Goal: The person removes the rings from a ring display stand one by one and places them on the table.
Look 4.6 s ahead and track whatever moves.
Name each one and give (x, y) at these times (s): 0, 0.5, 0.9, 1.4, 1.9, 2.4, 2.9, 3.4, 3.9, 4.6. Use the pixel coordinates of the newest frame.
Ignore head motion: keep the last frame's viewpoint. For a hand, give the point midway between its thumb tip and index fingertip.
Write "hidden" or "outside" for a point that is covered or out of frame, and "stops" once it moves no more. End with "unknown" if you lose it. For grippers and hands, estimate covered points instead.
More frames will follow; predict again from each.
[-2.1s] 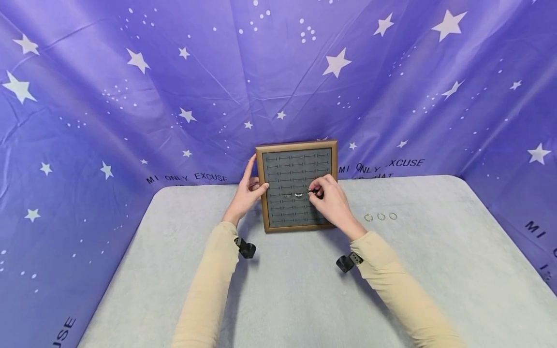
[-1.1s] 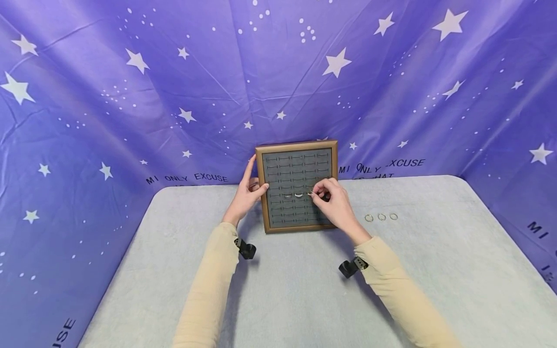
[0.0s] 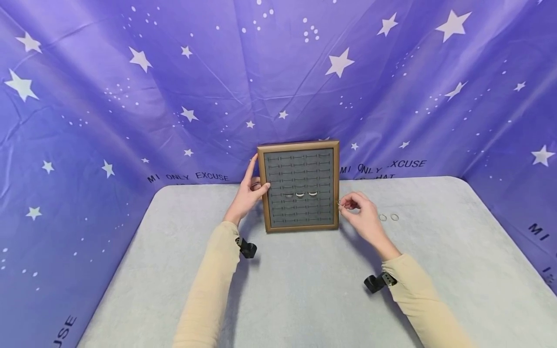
thin silver ring: (339, 206) (354, 212) (367, 219) (372, 227) stops
right hand: (346, 207) (361, 217) (374, 223) (380, 229) (379, 232) (370, 221) (343, 210) (319, 200) (303, 199) (293, 198)

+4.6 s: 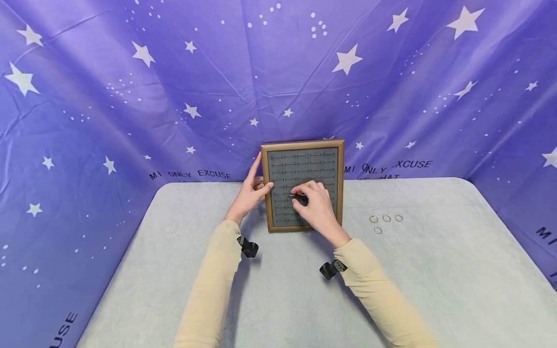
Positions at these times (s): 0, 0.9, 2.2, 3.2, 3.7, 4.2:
dark silver ring: (292, 195) (292, 198) (311, 203) (332, 211) (345, 214) (356, 218)
right hand: (296, 198) (296, 200) (316, 204) (338, 212) (350, 216) (364, 220)

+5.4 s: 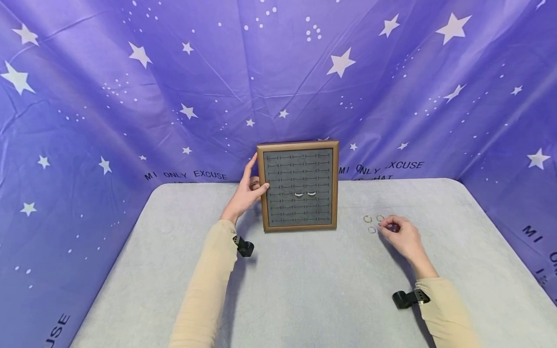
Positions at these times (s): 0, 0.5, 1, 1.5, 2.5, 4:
right hand: (387, 228) (391, 232) (390, 232) (378, 225) (334, 214) (302, 198)

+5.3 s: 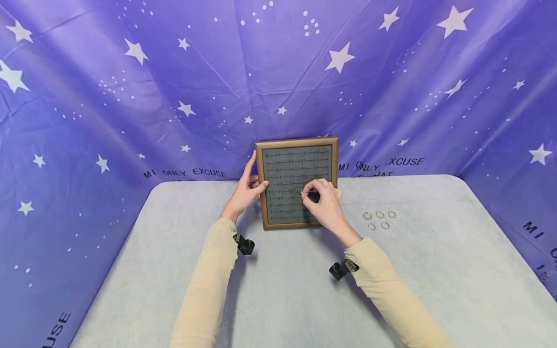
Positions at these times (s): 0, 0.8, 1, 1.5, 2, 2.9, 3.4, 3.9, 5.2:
shiny silver ring: (302, 193) (318, 198) (326, 199) (348, 204) (362, 209) (389, 215) (398, 220) (397, 224) hidden
right hand: (308, 195) (324, 201) (331, 201) (354, 206) (368, 211) (397, 216) (405, 223) (404, 226) (363, 200)

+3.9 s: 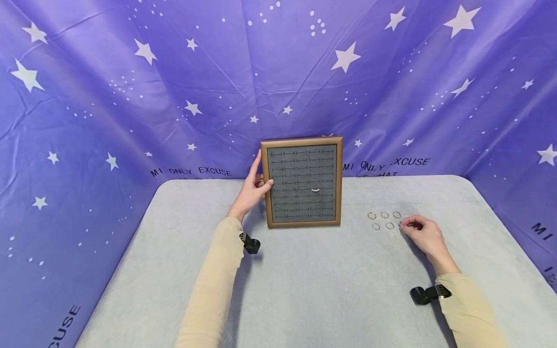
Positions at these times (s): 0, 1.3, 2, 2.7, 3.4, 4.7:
right hand: (408, 226) (368, 200) (334, 194) (321, 194) (320, 195) (331, 200)

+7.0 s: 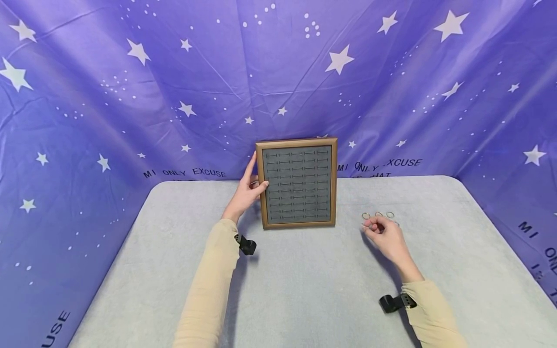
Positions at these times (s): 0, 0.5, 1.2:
pale gold ring: (362, 227) (371, 233) (374, 238)
right hand: (370, 229) (379, 233) (381, 241)

